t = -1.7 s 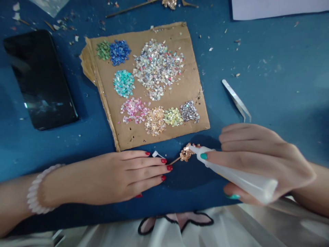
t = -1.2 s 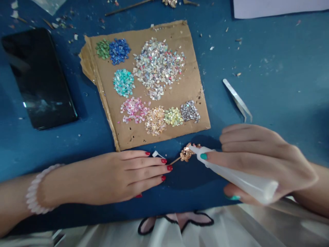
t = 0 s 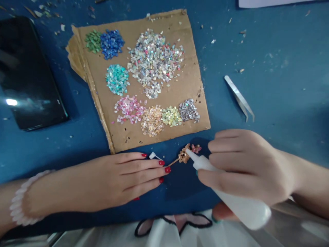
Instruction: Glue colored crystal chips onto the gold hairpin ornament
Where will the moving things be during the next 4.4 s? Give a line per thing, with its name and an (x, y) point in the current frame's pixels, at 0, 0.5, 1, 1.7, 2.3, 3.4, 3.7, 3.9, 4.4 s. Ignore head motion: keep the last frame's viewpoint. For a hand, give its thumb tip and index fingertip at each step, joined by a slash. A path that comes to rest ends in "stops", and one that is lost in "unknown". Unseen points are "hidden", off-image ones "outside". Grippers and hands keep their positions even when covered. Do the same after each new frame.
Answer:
white glue bottle: (234, 194) (269, 199) (244, 172) (238, 167) (237, 167) (240, 169) (237, 175) (238, 175) (241, 171)
right hand: (203, 206)/(199, 176) (247, 209)/(215, 175) (242, 196)/(207, 162) (236, 186)/(204, 161) (236, 181)/(205, 160) (237, 193)/(203, 161) (230, 201)/(200, 165) (233, 197)/(201, 161) (231, 193)/(202, 159)

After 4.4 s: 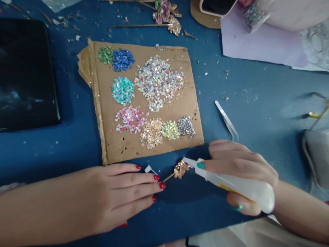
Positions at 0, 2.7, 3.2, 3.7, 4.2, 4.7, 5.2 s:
white glue bottle: (235, 185) (228, 195) (232, 196) (233, 183) (234, 169) (240, 159) (227, 163)
gold flower hairpin: (177, 172) hidden (178, 173) (177, 171) (176, 167) (177, 151) (176, 152)
right hand: (229, 207)/(200, 173) (222, 226)/(197, 182) (226, 236)/(198, 184) unknown

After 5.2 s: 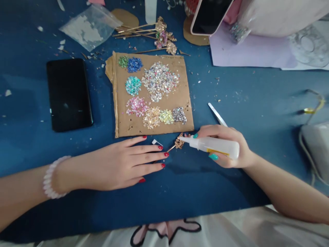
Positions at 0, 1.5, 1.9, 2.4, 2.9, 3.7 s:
white glue bottle: (213, 145) (218, 145) (223, 146) (216, 148) (216, 147) (213, 155)
right hand: (208, 156)/(197, 140) (215, 154)/(196, 141) (221, 157)/(198, 142) (210, 161)/(195, 142) (210, 161)/(194, 142) (207, 172)/(189, 147)

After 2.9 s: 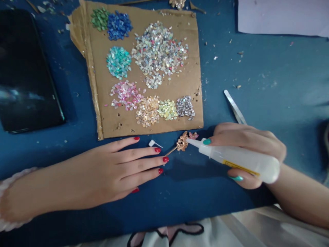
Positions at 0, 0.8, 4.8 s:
white glue bottle: (238, 159) (232, 169) (238, 168)
left hand: (143, 186)/(160, 174) (143, 185)/(160, 173) (134, 191)/(160, 175)
right hand: (226, 176)/(204, 148) (220, 189)/(198, 154) (247, 197)/(207, 152)

